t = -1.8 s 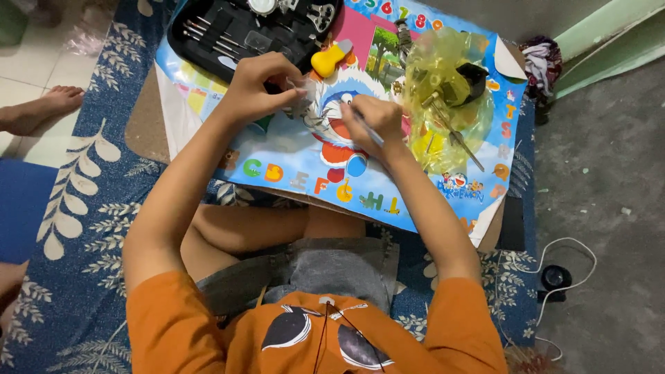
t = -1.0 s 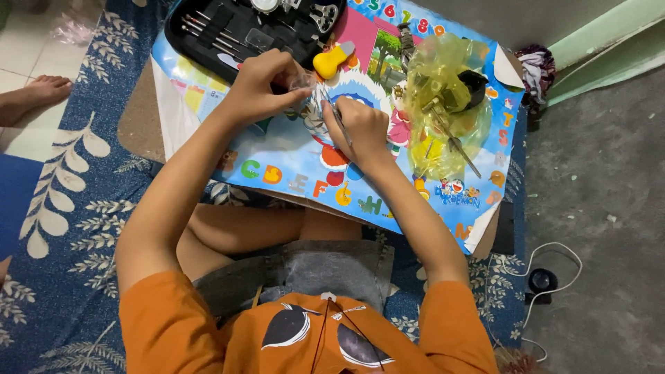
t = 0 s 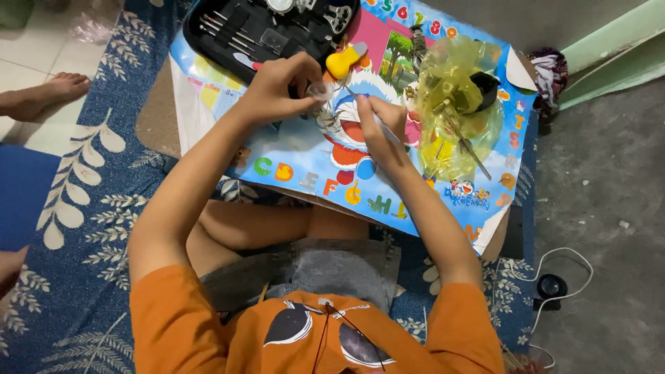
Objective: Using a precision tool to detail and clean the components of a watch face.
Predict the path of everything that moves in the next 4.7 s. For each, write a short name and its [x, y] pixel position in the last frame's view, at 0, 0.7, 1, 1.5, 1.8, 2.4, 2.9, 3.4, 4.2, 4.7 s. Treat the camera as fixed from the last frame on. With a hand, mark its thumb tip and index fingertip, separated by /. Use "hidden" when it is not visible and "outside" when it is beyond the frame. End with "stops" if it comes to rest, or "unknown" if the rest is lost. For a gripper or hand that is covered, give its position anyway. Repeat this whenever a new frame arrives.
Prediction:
metal tweezers: [374, 116] [364, 121] [389, 135] [398, 152] [394, 155] [409, 117] [382, 114] [381, 118] [362, 125] [365, 127]
small clear plastic container: [320, 92] [318, 98] [317, 90] [318, 87] [319, 88] [320, 92] [323, 102] [322, 91] [312, 75] [315, 77]
left hand: [320, 102]/[317, 82] [318, 106]/[318, 85] [322, 94]/[316, 78] [324, 89]/[316, 77] [323, 89]/[315, 76] [322, 94]/[318, 80] [326, 112]/[327, 87] [322, 98]/[322, 79] [314, 80]/[310, 58] [316, 90]/[315, 60]
right hand: [361, 100]/[367, 126] [352, 110]/[361, 130] [364, 133]/[385, 141] [379, 171]/[403, 169] [376, 169]/[406, 166] [378, 111]/[391, 132] [369, 105]/[371, 127] [366, 105]/[372, 128] [350, 110]/[361, 131] [356, 111]/[363, 130]

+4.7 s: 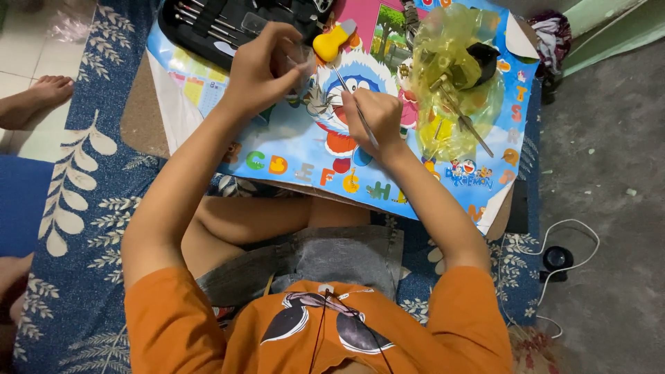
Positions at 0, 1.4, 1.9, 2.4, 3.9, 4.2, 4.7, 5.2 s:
metal tweezers: [357, 109] [348, 122] [354, 106] [343, 114] [356, 122] [345, 130] [380, 116] [388, 118]
small clear plastic container: [300, 58] [306, 86] [295, 72] [291, 61] [299, 72] [301, 73] [298, 68] [297, 63]
left hand: [303, 72]/[299, 39] [311, 98]/[318, 69] [293, 70]/[276, 9] [295, 67]/[265, 4] [300, 77]/[296, 70] [305, 79]/[299, 62] [303, 78]/[297, 52] [302, 76]/[297, 43]
right hand: [347, 92]/[356, 112] [335, 109]/[345, 125] [335, 94]/[347, 111] [326, 101]/[340, 116] [336, 115]/[347, 129] [329, 123]/[342, 130] [376, 108]/[378, 126] [380, 116]/[392, 130]

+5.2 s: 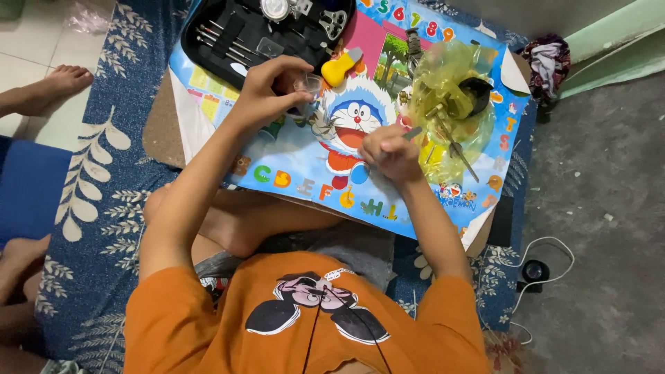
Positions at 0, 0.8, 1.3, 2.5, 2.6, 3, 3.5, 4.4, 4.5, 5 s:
metal tweezers: [391, 149] [374, 167] [396, 143] [399, 139] [397, 137] [396, 141] [391, 145] [377, 140] [376, 139] [403, 141]
small clear plastic container: [309, 88] [311, 96] [313, 97] [316, 100] [318, 99] [317, 97] [317, 100] [326, 117] stops
left hand: [312, 100]/[310, 70] [317, 103]/[317, 84] [319, 102]/[320, 85] [315, 109]/[322, 83] [317, 111]/[323, 83] [318, 108]/[322, 82] [316, 112]/[323, 85] [322, 126]/[328, 68] [322, 126]/[328, 69] [325, 123]/[329, 113]
right hand: [384, 147]/[394, 159] [356, 174]/[372, 183] [375, 139]/[382, 141] [380, 141]/[386, 138] [381, 139]/[387, 139] [378, 137]/[389, 142] [374, 135]/[384, 145] [357, 125]/[364, 140] [357, 127]/[364, 140] [381, 128]/[399, 143]

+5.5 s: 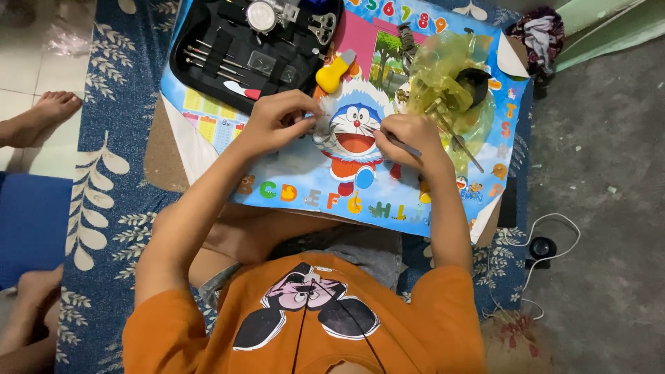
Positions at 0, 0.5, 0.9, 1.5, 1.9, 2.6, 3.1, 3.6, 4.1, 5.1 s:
metal tweezers: [393, 140] [393, 143] [396, 146] [391, 140] [367, 151] [367, 142] [367, 136] [367, 133] [366, 133] [382, 123]
small clear plastic container: [317, 122] [313, 110] [311, 106] [318, 120] [319, 134] [298, 95] [295, 95] [297, 97] [297, 97] [312, 122]
left hand: [313, 117]/[321, 116] [313, 107]/[312, 106] [311, 106]/[309, 108] [317, 130]/[317, 131] [321, 136]/[318, 134] [303, 102]/[301, 97] [300, 99]/[298, 96] [299, 103]/[299, 97] [301, 105]/[301, 100] [317, 127]/[317, 124]
right hand: [376, 130]/[394, 142] [377, 132]/[397, 145] [380, 134]/[399, 148] [377, 135]/[376, 137] [350, 147]/[347, 146] [352, 145]/[355, 141] [353, 141]/[355, 135] [353, 137]/[356, 134] [354, 137]/[357, 133] [364, 123]/[365, 127]

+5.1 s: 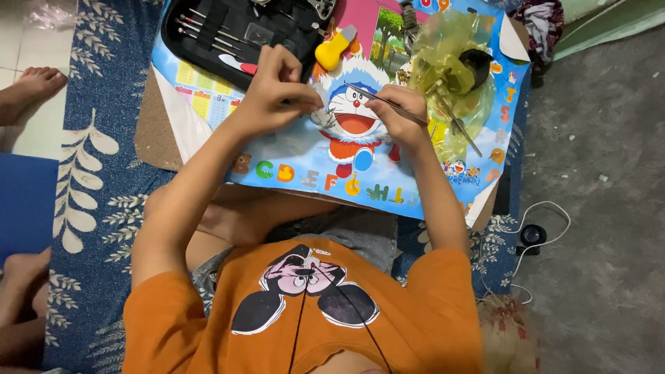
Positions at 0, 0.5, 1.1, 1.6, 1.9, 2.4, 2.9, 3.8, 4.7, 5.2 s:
metal tweezers: [387, 104] [366, 117] [364, 119] [364, 121] [376, 114] [355, 122] [350, 124] [350, 129] [355, 132] [354, 133]
small clear plastic container: [315, 101] [317, 104] [314, 102] [319, 106] [309, 98] [294, 67] [295, 68] [296, 70] [310, 87] [317, 101]
left hand: [319, 107]/[320, 103] [320, 111]/[321, 111] [319, 111]/[319, 112] [319, 113]/[318, 113] [313, 103]/[314, 102] [294, 67]/[296, 65] [295, 67]/[297, 65] [297, 67]/[299, 67] [311, 88]/[315, 89] [318, 102]/[320, 105]
right hand: [368, 103]/[369, 108] [349, 121]/[352, 121] [349, 122]/[347, 124] [350, 124]/[349, 126] [364, 111]/[356, 121] [341, 114]/[348, 121] [340, 115]/[346, 121] [341, 119]/[347, 125] [347, 118]/[349, 125] [348, 123]/[351, 133]

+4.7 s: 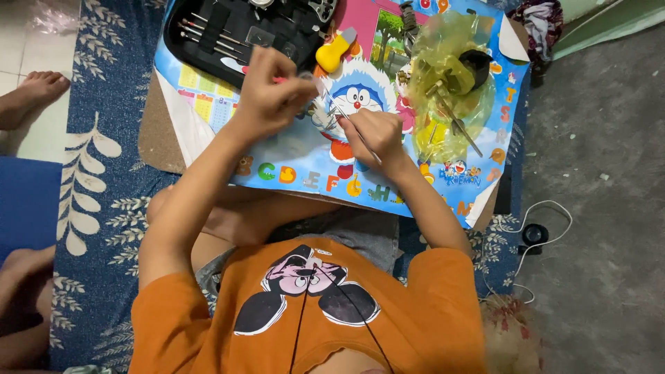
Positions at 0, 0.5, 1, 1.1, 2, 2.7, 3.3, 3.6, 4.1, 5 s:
metal tweezers: [355, 132] [354, 133] [355, 126] [364, 129] [369, 127] [369, 120] [365, 121] [361, 125] [375, 116] [377, 116]
small clear plastic container: [310, 87] [317, 101] [315, 98] [316, 101] [306, 85] [305, 92] [304, 88] [307, 83] [310, 100] [314, 88]
left hand: [310, 88]/[315, 90] [318, 102]/[320, 105] [320, 101]/[320, 103] [319, 101]/[320, 102] [304, 88]/[311, 89] [294, 88]/[298, 94] [296, 98]/[301, 89] [296, 89]/[304, 83] [310, 99]/[319, 94] [307, 88]/[308, 86]
right hand: [346, 118]/[349, 126] [348, 123]/[351, 133] [341, 123]/[343, 124] [347, 122]/[349, 125] [352, 132]/[357, 126] [352, 125]/[358, 120] [353, 124]/[357, 121] [349, 121]/[350, 121] [361, 109]/[362, 112] [363, 107]/[364, 114]

